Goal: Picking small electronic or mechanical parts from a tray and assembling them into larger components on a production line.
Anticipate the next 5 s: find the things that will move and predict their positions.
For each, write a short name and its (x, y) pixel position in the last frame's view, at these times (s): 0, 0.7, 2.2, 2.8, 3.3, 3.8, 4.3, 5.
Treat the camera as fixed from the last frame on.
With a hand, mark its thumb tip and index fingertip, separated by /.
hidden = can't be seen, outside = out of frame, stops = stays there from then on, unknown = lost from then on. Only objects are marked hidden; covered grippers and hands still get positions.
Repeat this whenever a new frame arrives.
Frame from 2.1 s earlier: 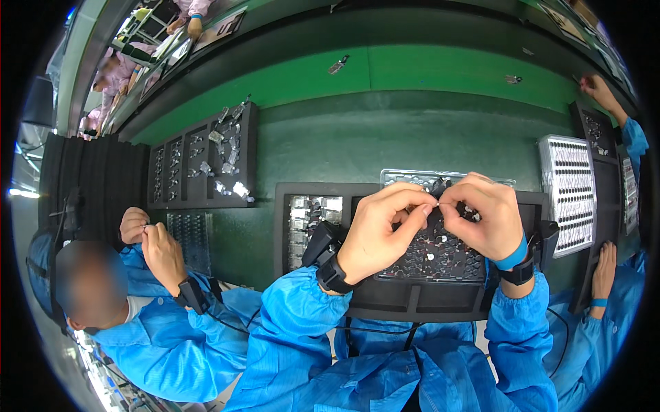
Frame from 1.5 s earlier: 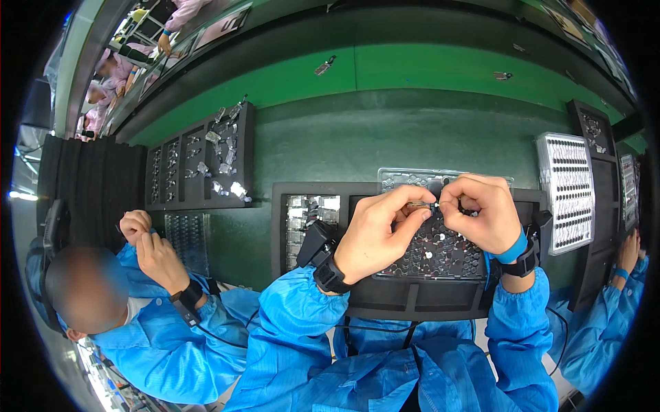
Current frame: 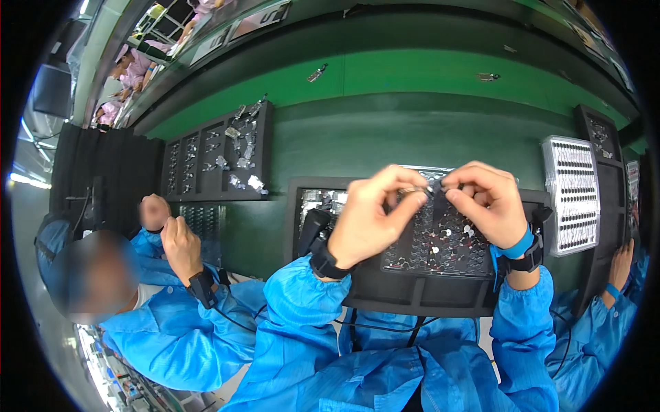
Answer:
small blue circuit board: (419, 191) (337, 235) hidden hidden hidden hidden hidden hidden
small blue circuit board: hidden hidden (336, 71) (365, 141) (425, 187) (423, 190) (419, 181) hidden
left hand: (414, 200)/(415, 187) (330, 234)/(324, 229) (335, 83)/(338, 65) (364, 157)/(377, 148) (419, 201)/(420, 192) (418, 201)/(417, 193) (422, 196)/(421, 187) (412, 167)/(409, 161)
right hand: (450, 197)/(447, 186) (445, 191)/(444, 180) (432, 237)/(425, 225) (437, 197)/(437, 189) (437, 201)/(439, 188) (437, 199)/(437, 187) (429, 188)/(425, 177) (416, 163)/(416, 153)

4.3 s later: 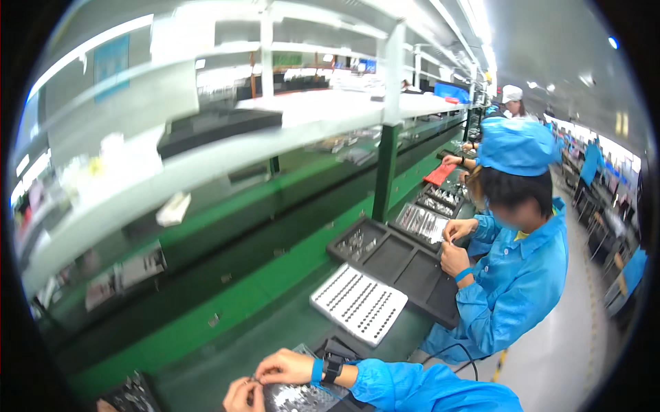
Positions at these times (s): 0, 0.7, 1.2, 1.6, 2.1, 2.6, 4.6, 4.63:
left hand: (260, 387)/(256, 383) (247, 376)/(244, 374) (248, 377)/(245, 374) (250, 375)/(246, 373) (248, 371)/(244, 370) (249, 370)/(244, 368) (257, 388)/(256, 382) (253, 387)/(254, 381)
right hand: (264, 380)/(260, 376) (249, 372)/(247, 366) (251, 373)/(249, 368) (250, 370)/(249, 366) (248, 365)/(248, 361) (245, 362)/(245, 357) (268, 380)/(266, 376) (267, 379)/(265, 375)

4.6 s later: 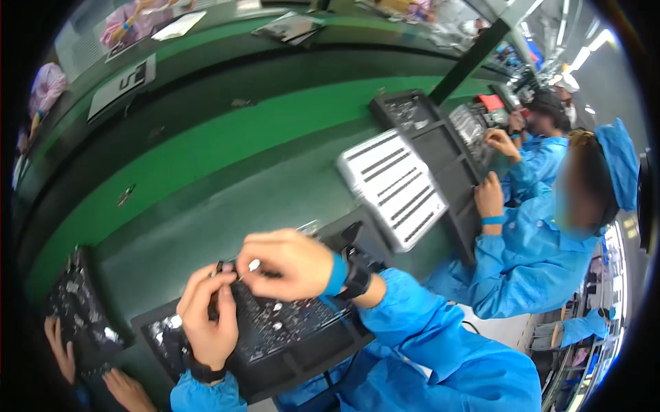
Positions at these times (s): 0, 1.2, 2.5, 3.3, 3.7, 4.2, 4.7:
small blue circuit board: (226, 268) (245, 263) (250, 271) (247, 269) (246, 269) (235, 262) (168, 344)
coin vibration motor with wires: (254, 265) hidden (272, 256) (267, 258) (267, 258) (246, 257) hidden
left hand: (225, 287)/(230, 278) (243, 279)/(237, 257) (251, 281)/(247, 265) (248, 279)/(245, 265) (248, 278)/(246, 266) (239, 273)/(238, 261) (173, 353)/(156, 332)
right hand: (250, 277)/(248, 270) (274, 252)/(275, 259) (262, 265)/(265, 267) (259, 267)/(258, 261) (257, 265)/(261, 258) (249, 261)/(246, 255) (243, 265)/(237, 255)

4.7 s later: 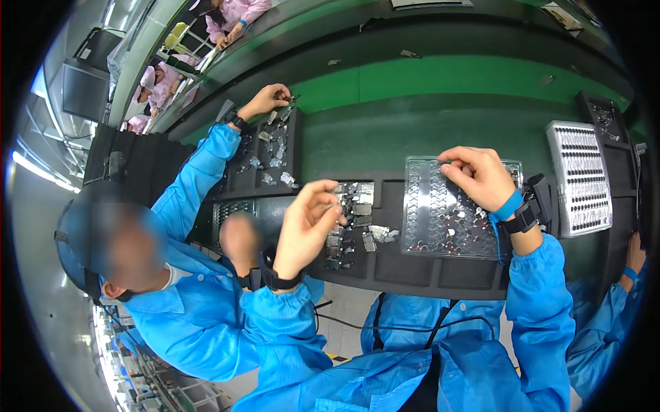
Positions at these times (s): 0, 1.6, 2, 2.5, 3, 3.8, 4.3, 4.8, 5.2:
small blue circuit board: (338, 202) (384, 242) (382, 245) (385, 248) (396, 241) (395, 254) stops
small blue circuit board: hidden hidden hidden hidden hidden (353, 235) (357, 234) (417, 139) (422, 145)
left hand: (340, 208)/(336, 186) (371, 242)/(379, 229) (372, 242)/(381, 233) (372, 245)/(379, 240) (394, 248)/(393, 237) (361, 250)/(357, 244) (357, 241)/(353, 236) (412, 150)/(411, 145) (423, 151)/(420, 140)
right hand: (445, 168)/(443, 159) (445, 172)/(445, 167) (453, 173)/(451, 166) (450, 221)/(444, 205) (450, 222)/(447, 215) (456, 197)/(451, 194) (455, 221)/(451, 211) (448, 224)/(448, 221) (454, 195)/(453, 187)

